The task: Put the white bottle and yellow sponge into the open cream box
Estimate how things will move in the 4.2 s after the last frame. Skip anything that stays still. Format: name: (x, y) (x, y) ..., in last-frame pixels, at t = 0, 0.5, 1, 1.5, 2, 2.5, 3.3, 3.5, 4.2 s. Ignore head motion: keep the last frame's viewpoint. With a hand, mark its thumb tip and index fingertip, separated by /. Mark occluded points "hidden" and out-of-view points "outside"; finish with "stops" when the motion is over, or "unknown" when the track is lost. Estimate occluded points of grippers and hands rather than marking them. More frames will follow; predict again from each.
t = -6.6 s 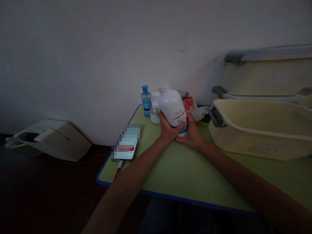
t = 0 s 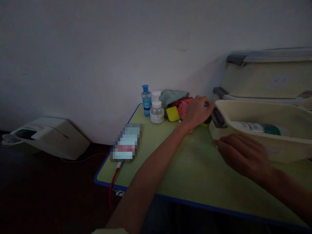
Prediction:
yellow sponge with green scouring side: (173, 114) (173, 114) (174, 112) (177, 114) (178, 117) (179, 113) (182, 114) (183, 114) (189, 116)
left hand: (210, 105)/(210, 107) (186, 122)/(187, 117) (179, 120)/(179, 110) (179, 121)/(178, 110) (179, 122)/(177, 113) (180, 119)/(177, 108) (182, 118)/(183, 112) (181, 117)/(184, 113) (182, 116)/(181, 113)
right hand: (219, 142)/(214, 144) (195, 142)/(191, 145) (195, 143)/(190, 143) (194, 143)/(190, 143) (194, 143)/(190, 144) (194, 143)/(190, 144) (188, 143)/(185, 135) (188, 143)/(184, 134) (191, 143)/(190, 124)

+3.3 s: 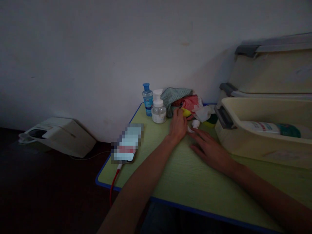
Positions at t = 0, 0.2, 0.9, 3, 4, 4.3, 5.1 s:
yellow sponge with green scouring side: (185, 113) (187, 113) (193, 115) (197, 137) (210, 145) (199, 140) (203, 148)
left hand: (185, 117)/(187, 110) (184, 116)/(187, 111) (185, 115)/(184, 112) (186, 132)/(184, 123) (195, 143)/(207, 130) unknown
right hand: (192, 144)/(188, 135) (191, 144)/(187, 134) (194, 144)/(193, 123) (198, 147)/(206, 125) (199, 152)/(208, 133) (205, 149)/(200, 137) (205, 152)/(205, 154)

